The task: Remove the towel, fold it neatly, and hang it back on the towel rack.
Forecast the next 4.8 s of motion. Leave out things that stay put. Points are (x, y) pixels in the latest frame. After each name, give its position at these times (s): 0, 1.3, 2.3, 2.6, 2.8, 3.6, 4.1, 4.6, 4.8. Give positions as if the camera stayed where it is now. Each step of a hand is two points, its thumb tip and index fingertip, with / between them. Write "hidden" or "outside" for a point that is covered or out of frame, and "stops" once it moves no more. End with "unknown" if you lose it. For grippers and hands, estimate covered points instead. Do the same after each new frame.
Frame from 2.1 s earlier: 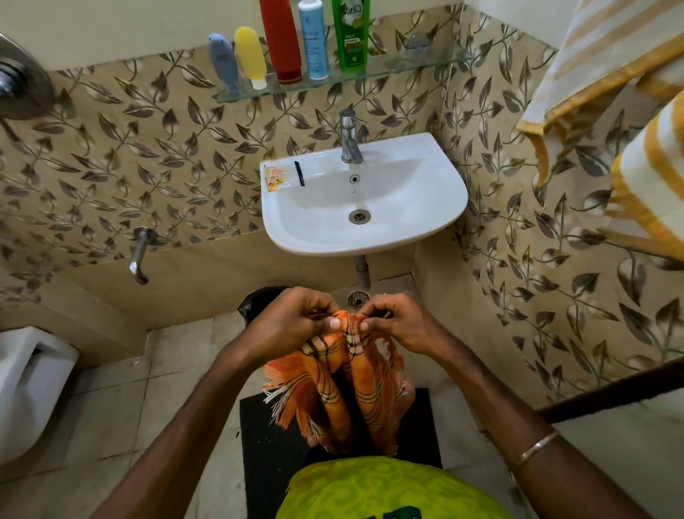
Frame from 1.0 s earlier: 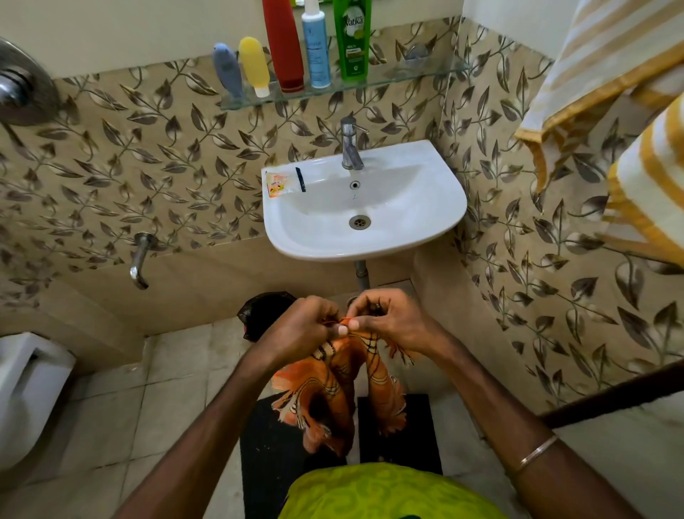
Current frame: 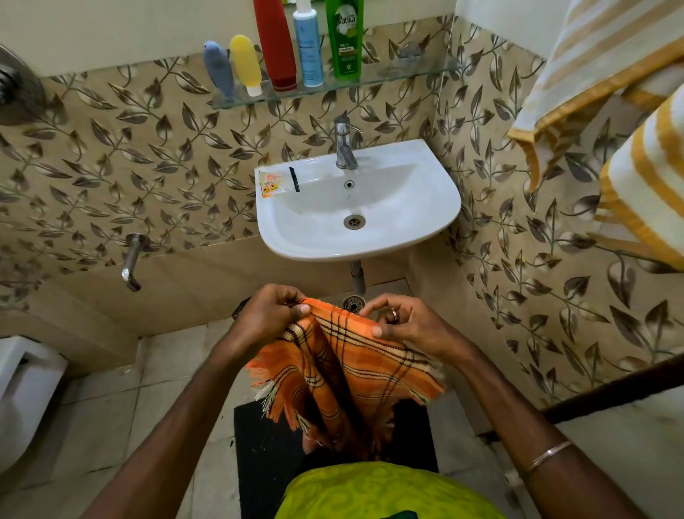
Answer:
orange striped towel: (342, 368) (329, 358) (349, 366) (359, 373) (361, 373) (340, 368) (341, 372) (334, 369) (331, 369)
left hand: (307, 308)/(310, 315) (311, 292)/(314, 300) (325, 291)/(327, 290) (316, 289)/(328, 272) (319, 287)/(332, 269) (327, 304)/(332, 265) (324, 294)/(334, 279) (312, 287)/(327, 260) (312, 286)/(329, 260)
right hand: (370, 330)/(364, 318) (368, 316)/(361, 302) (346, 296)/(343, 299) (343, 308)/(342, 314) (341, 316)/(337, 321) (333, 294)/(331, 290) (332, 294)/(337, 291) (333, 310)/(330, 306) (332, 310)/(329, 305)

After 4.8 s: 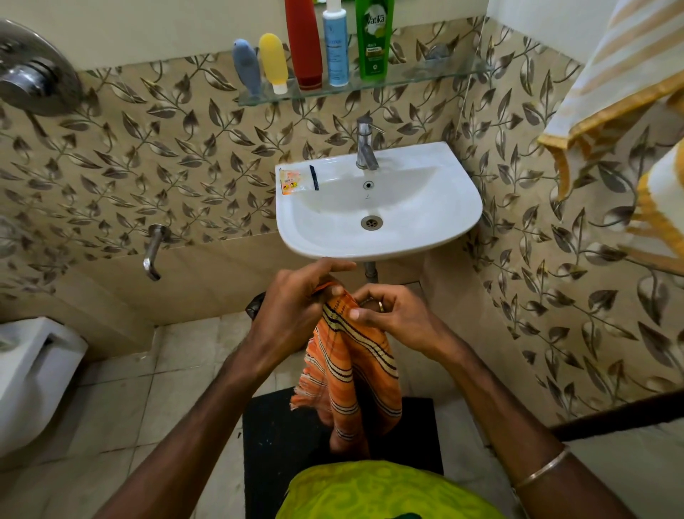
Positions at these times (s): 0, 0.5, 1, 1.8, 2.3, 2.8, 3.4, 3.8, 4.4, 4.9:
orange striped towel: (346, 369) (343, 365) (360, 371) (343, 362) (354, 372) (351, 373) (340, 368) (353, 378) (342, 385) (343, 369)
left hand: (331, 285)/(349, 260) (321, 278)/(339, 254) (363, 311)/(354, 285) (335, 297)/(341, 287) (357, 313)/(355, 294) (348, 307)/(344, 306) (320, 299)/(321, 299) (345, 306)/(357, 298) (353, 312)/(354, 310) (325, 302)/(322, 299)
right hand: (349, 310)/(346, 305) (350, 311)/(348, 304) (350, 302)/(353, 303) (359, 317)/(361, 313) (352, 310)/(355, 309) (363, 336)/(361, 325) (354, 324)/(361, 317) (351, 317)/(359, 311) (359, 334)/(350, 335) (362, 329)/(362, 323)

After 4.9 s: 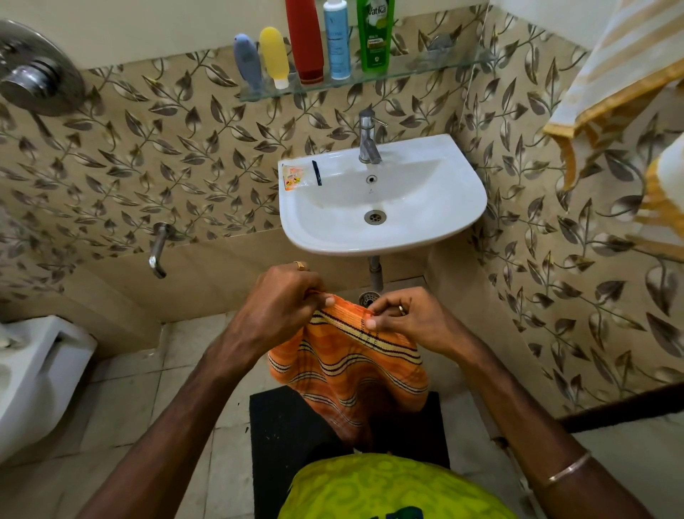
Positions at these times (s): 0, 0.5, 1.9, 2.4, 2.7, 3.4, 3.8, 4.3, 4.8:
orange striped towel: (348, 362) (352, 379) (356, 373) (357, 383) (352, 381) (355, 377) (364, 381) (356, 375) (360, 366)
left hand: (330, 296)/(327, 293) (361, 331)/(367, 294) (361, 324)/(376, 285) (364, 321)/(365, 316) (347, 318)/(341, 316) (354, 333)/(373, 284) (369, 323)/(371, 321) (347, 310)/(348, 310) (331, 315)/(359, 287)
right hand: (367, 322)/(367, 316) (360, 317)/(361, 315) (362, 317)/(364, 314) (377, 320)/(372, 329) (384, 316)/(381, 323) (371, 325)/(370, 322) (380, 311)/(381, 323) (391, 329)/(392, 324) (382, 319)/(390, 318)

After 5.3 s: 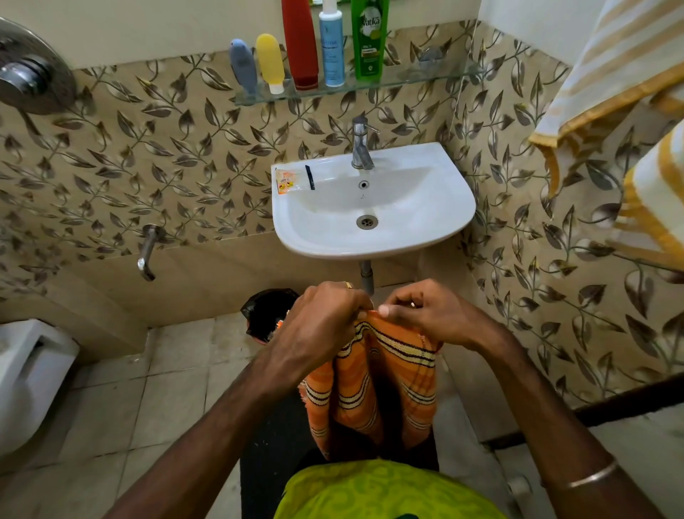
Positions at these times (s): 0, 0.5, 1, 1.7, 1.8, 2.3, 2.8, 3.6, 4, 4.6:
orange striped towel: (363, 380) (357, 370) (361, 359) (371, 369) (369, 369) (367, 376) (379, 372) (358, 360) (365, 357) (358, 349)
left hand: (357, 310)/(374, 301) (333, 300)/(350, 293) (330, 306)/(358, 274) (348, 310)/(372, 301) (345, 312)/(370, 304) (374, 315)/(399, 282) (348, 312)/(376, 307) (325, 305)/(346, 302) (320, 302)/(343, 300) (314, 298)/(342, 290)
right hand: (379, 308)/(382, 319) (392, 313)/(390, 318) (381, 314)/(381, 313) (397, 326)/(396, 323) (397, 322)/(397, 319) (378, 319)/(384, 317) (410, 330)/(396, 319) (435, 301)/(429, 307) (431, 296)/(426, 295) (425, 283)/(418, 274)

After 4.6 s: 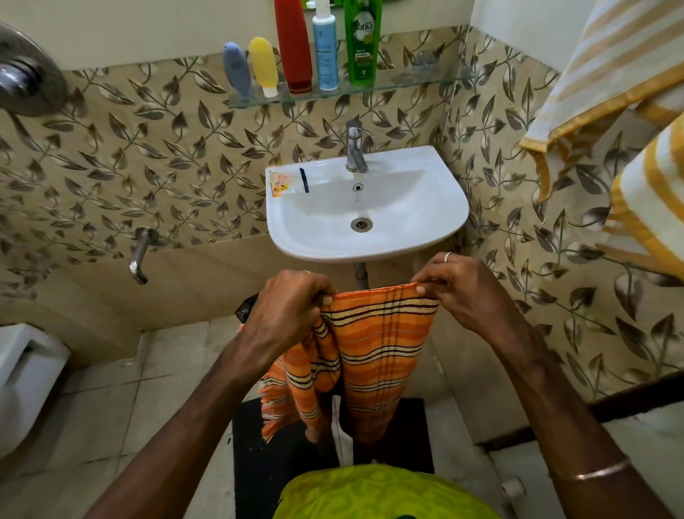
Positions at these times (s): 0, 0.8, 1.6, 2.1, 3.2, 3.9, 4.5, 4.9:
orange striped towel: (351, 353) (343, 344) (342, 365) (347, 358) (353, 380) (335, 340) (331, 326) (335, 335)
left hand: (307, 302)/(335, 294) (323, 271)/(332, 269) (346, 262)/(346, 226) (321, 273)/(323, 269) (342, 288)/(351, 282) (302, 250)/(311, 250) (264, 239)/(274, 236) (247, 251)/(257, 248)
right hand: (418, 287)/(411, 278) (409, 309)/(384, 307) (334, 294)/(330, 287) (344, 294)/(341, 285) (341, 297)/(361, 288) (367, 327)/(386, 329) (411, 318)/(405, 305) (430, 268)/(423, 244)

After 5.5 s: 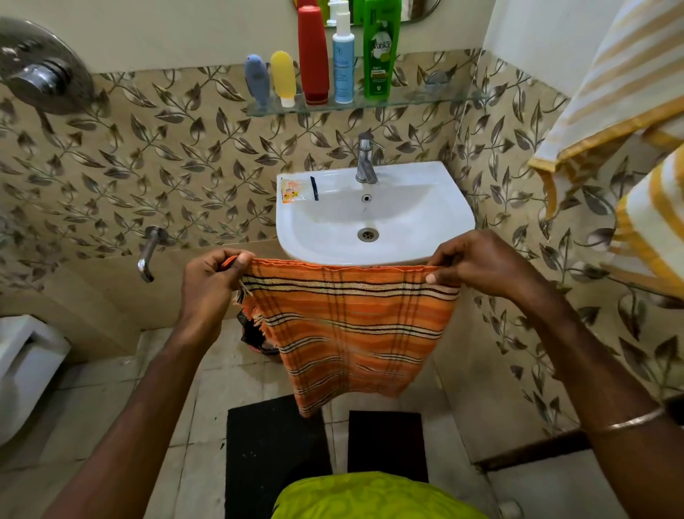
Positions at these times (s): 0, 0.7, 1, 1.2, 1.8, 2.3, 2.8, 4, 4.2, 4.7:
orange striped towel: (344, 326) (328, 338) (340, 338) (349, 340) (352, 320) (370, 344) (358, 348) (330, 305) (343, 323) (357, 305)
left hand: (243, 255)/(254, 255) (253, 250)/(261, 247) (253, 255)/(263, 253) (263, 262)/(272, 260) (327, 292)/(334, 295) (377, 312)/(368, 286) (355, 289)/(360, 261) (264, 216)/(275, 218) (277, 253)/(320, 257) (330, 301)/(330, 289)
right hand: (429, 280)/(426, 271) (406, 303)/(370, 265) (402, 308)/(354, 284) (396, 312)/(364, 274) (350, 252)/(370, 240) (347, 225)/(372, 231) (374, 205)/(381, 211) (356, 258)/(341, 254) (367, 239)/(351, 238) (404, 202)/(374, 212)

